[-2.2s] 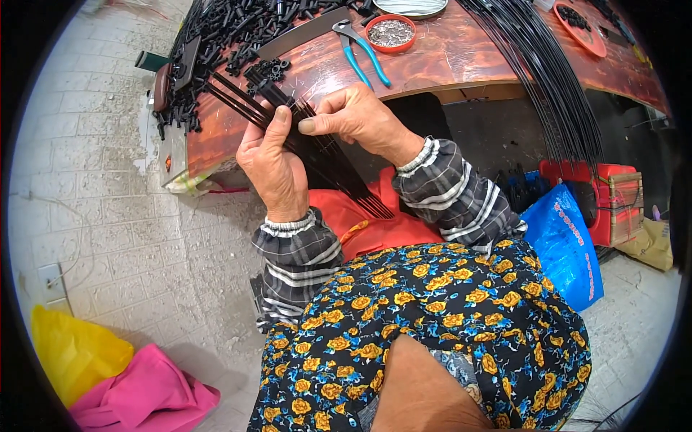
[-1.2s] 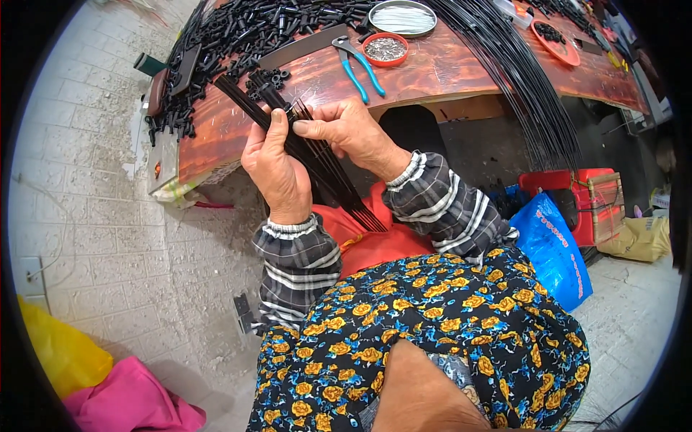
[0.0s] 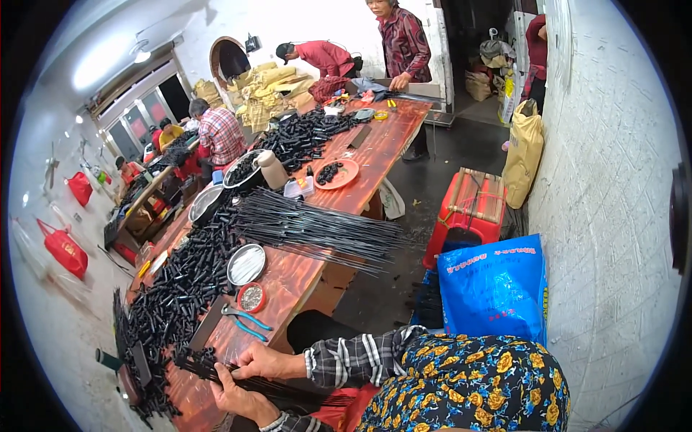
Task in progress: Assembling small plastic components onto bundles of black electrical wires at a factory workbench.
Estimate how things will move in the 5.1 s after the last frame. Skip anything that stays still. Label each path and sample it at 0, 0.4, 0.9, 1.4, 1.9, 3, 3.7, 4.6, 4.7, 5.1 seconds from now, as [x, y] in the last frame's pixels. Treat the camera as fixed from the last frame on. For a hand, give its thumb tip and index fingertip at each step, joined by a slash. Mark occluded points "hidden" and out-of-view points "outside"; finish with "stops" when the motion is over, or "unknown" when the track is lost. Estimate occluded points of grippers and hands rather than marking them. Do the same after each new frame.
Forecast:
bundle of black rods with plastic hub: [255, 384] [260, 383] [251, 393] [251, 392] [251, 395] [252, 398] [250, 398] [244, 393] [245, 394] [241, 400]
left hand: [217, 366]/[217, 363] [223, 369]/[217, 361] [209, 376]/[214, 371] [207, 377]/[213, 371] [209, 382]/[214, 376] [211, 381]/[213, 376] [209, 384]/[214, 377] [206, 380]/[209, 375] [206, 381]/[209, 376] [202, 390]/[207, 383]
right hand: [232, 376]/[252, 376] [237, 376]/[249, 378] [234, 383]/[243, 384] [233, 383]/[243, 385] [230, 383]/[238, 384] [235, 389]/[250, 391] [233, 388]/[250, 392] [231, 385]/[249, 386] [232, 385]/[250, 387] [229, 394]/[242, 393]

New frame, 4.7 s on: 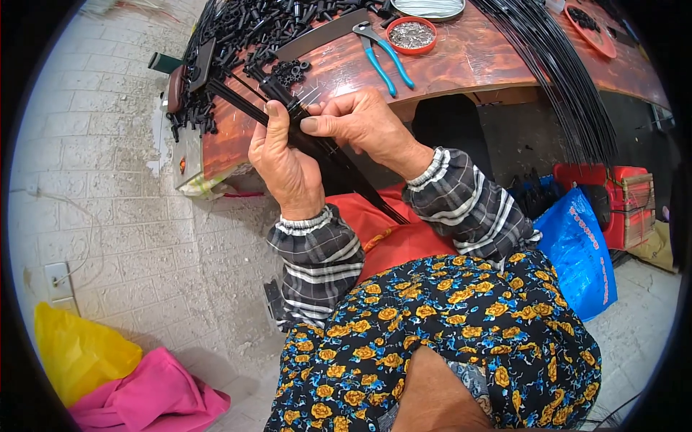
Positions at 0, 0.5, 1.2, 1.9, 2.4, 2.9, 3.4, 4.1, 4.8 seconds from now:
bundle of black rods with plastic hub: [316, 147] [304, 152] [303, 154] [301, 152] [302, 148] [295, 164] [290, 157] [295, 154] [297, 145]
left hand: [271, 106]/[281, 99] [256, 117]/[271, 108] [254, 116]/[270, 113] [251, 115]/[272, 111] [254, 118]/[274, 111] [236, 137]/[262, 121] [237, 136]/[264, 118] [251, 129]/[268, 114] [253, 117]/[270, 111]
right hand: [306, 127]/[329, 140] [293, 138]/[311, 142] [293, 135]/[314, 147] [289, 142]/[313, 146] [294, 136]/[303, 138] [282, 153]/[301, 144] [284, 144]/[299, 144] [289, 135]/[298, 138] [291, 127]/[302, 129]

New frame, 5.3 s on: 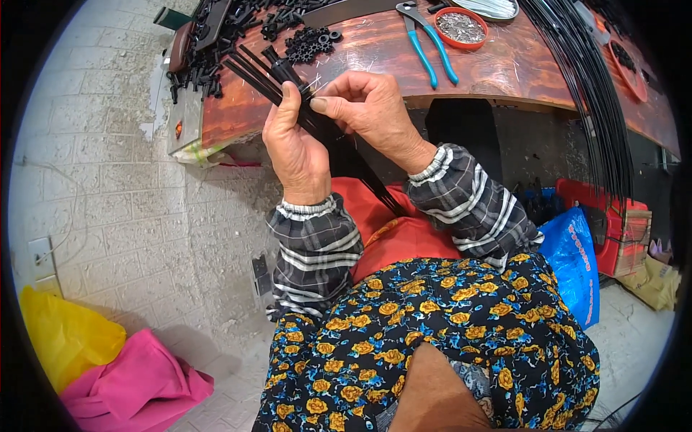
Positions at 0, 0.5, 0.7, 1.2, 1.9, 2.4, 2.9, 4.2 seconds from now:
left hand: [281, 85]/[292, 83] [281, 84]/[295, 83] [283, 84]/[297, 81] [275, 92]/[297, 81] [279, 95]/[294, 85] [281, 91]/[297, 78] [292, 105]/[305, 90] [274, 119]/[320, 87]
right hand: [316, 102]/[321, 102] [321, 106]/[324, 106] [322, 105]/[328, 107] [320, 108]/[330, 114] [324, 111]/[331, 110] [325, 106]/[330, 108] [328, 106]/[331, 109] [329, 125]/[326, 119]

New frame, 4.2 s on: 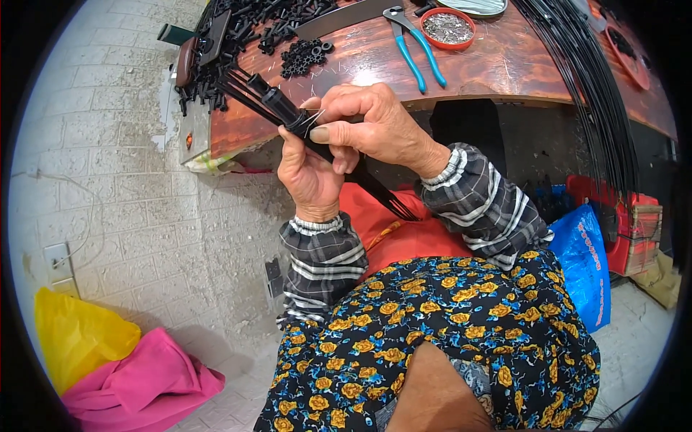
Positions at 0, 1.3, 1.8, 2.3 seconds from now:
bundle of black rods with plastic hub: [316, 143] [307, 148] [314, 147] [299, 154]
left hand: [270, 133]/[312, 100] [261, 126]/[300, 97] [266, 127]/[306, 95] [248, 139]/[293, 106]
right hand: [320, 136]/[319, 130] [315, 126]/[322, 136] [317, 127]/[326, 132] [413, 72]/[421, 62]

